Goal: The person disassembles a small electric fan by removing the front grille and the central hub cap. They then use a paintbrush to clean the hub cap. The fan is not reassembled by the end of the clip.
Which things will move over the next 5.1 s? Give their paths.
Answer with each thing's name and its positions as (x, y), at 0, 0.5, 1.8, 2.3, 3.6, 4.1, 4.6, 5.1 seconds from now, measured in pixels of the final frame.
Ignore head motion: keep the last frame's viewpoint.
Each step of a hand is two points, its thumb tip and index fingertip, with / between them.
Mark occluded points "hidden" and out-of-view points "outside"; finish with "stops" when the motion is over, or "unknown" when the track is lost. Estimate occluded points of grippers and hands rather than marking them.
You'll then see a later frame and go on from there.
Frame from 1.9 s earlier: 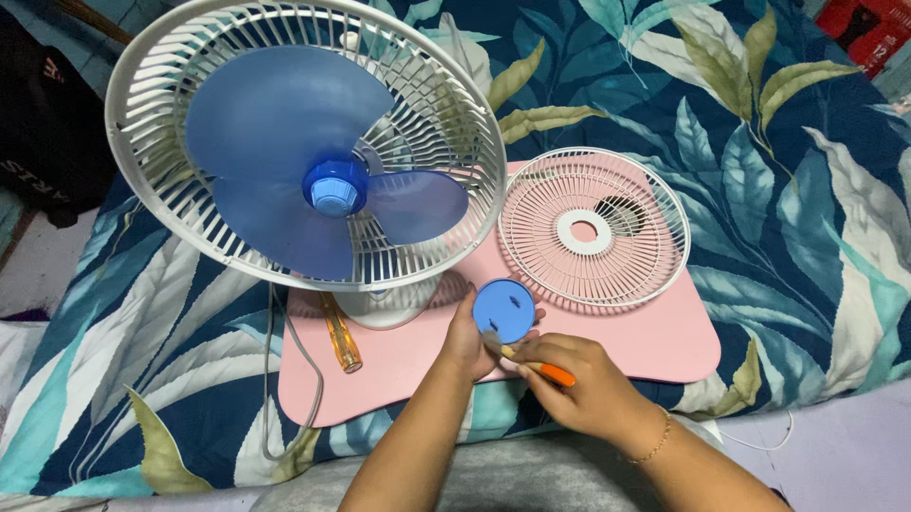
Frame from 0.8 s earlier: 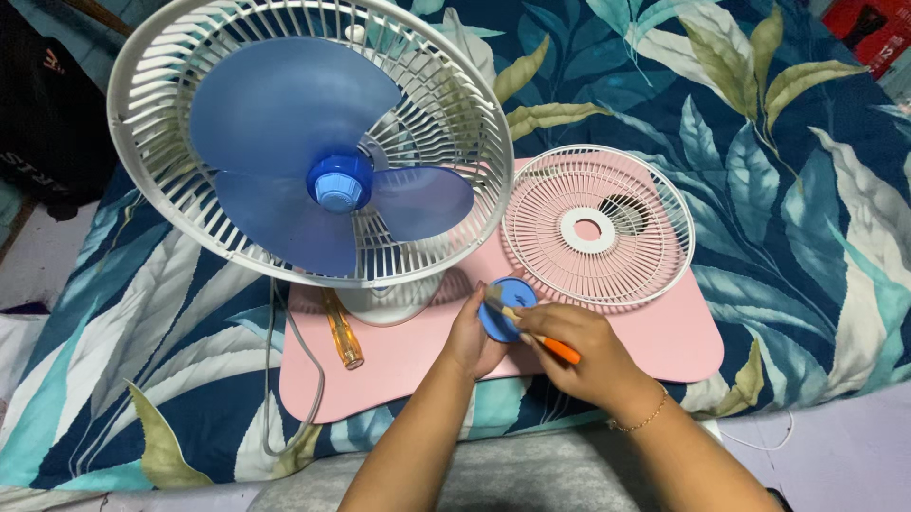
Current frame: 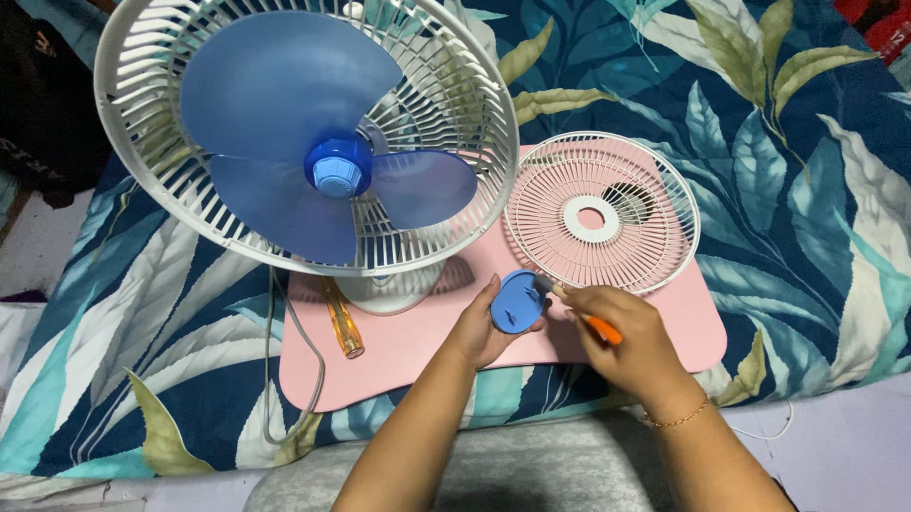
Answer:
orange-handled paintbrush: (576, 309) (545, 360) (575, 348) (544, 353) (565, 315) (540, 335) (580, 302) (539, 336)
right hand: (576, 319)/(568, 300) (550, 373)/(534, 355) (573, 360)/(567, 347) (550, 368)/(530, 347) (560, 317)/(557, 304) (539, 343)/(532, 331) (576, 307)/(575, 295) (536, 345)/(529, 330)

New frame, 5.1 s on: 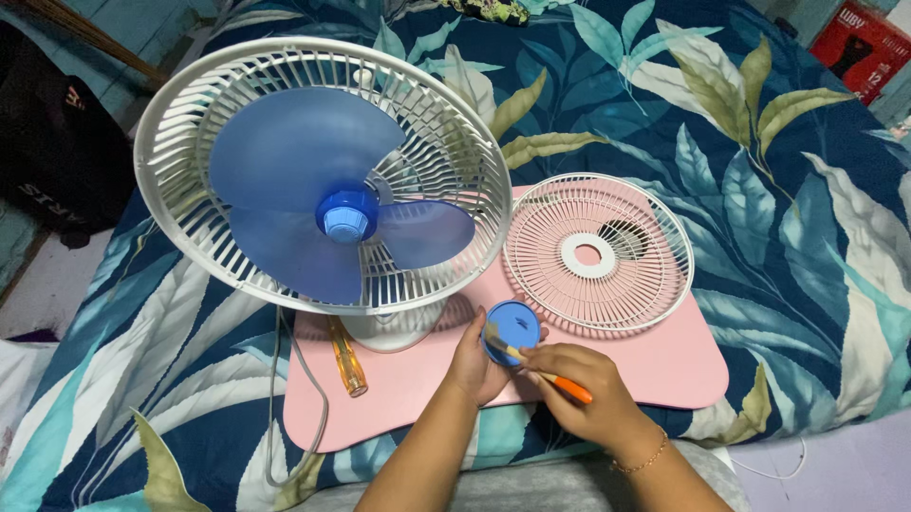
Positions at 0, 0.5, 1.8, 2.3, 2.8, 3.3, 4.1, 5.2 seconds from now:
orange-handled paintbrush: (539, 368) (565, 340) (551, 382) (584, 360) (551, 393) (568, 339) (557, 341) (574, 341)
right hand: (538, 377)/(530, 362) (566, 347)/(562, 332) (554, 395)/(548, 377) (588, 371)/(585, 358) (548, 399)/(545, 388) (564, 346)/(562, 333) (555, 349)/(550, 333) (573, 351)/(568, 336)

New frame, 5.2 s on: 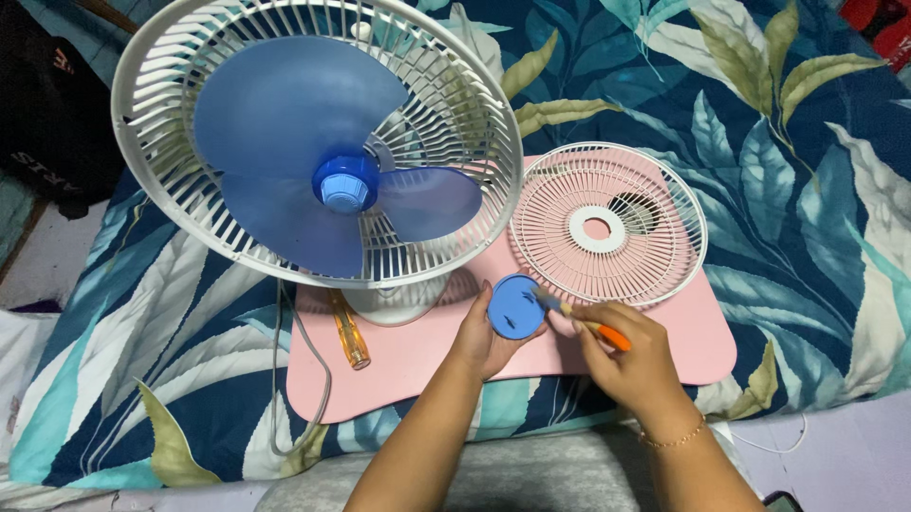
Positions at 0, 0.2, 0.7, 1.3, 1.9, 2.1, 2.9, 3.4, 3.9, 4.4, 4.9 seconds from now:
orange-handled paintbrush: (582, 319) (566, 352) (567, 305) (546, 364) (576, 327) (563, 350) (574, 338) (544, 340) (574, 336) (552, 336) (561, 327)
right hand: (582, 328)/(576, 314) (564, 357)/(558, 344) (563, 314)/(559, 299) (543, 370)/(536, 354) (576, 338)/(572, 323) (565, 361)/(558, 347) (572, 346)/(570, 333) (543, 345)/(538, 331) (569, 342)/(568, 330) (557, 343)/(551, 328) (558, 334)/(553, 322)

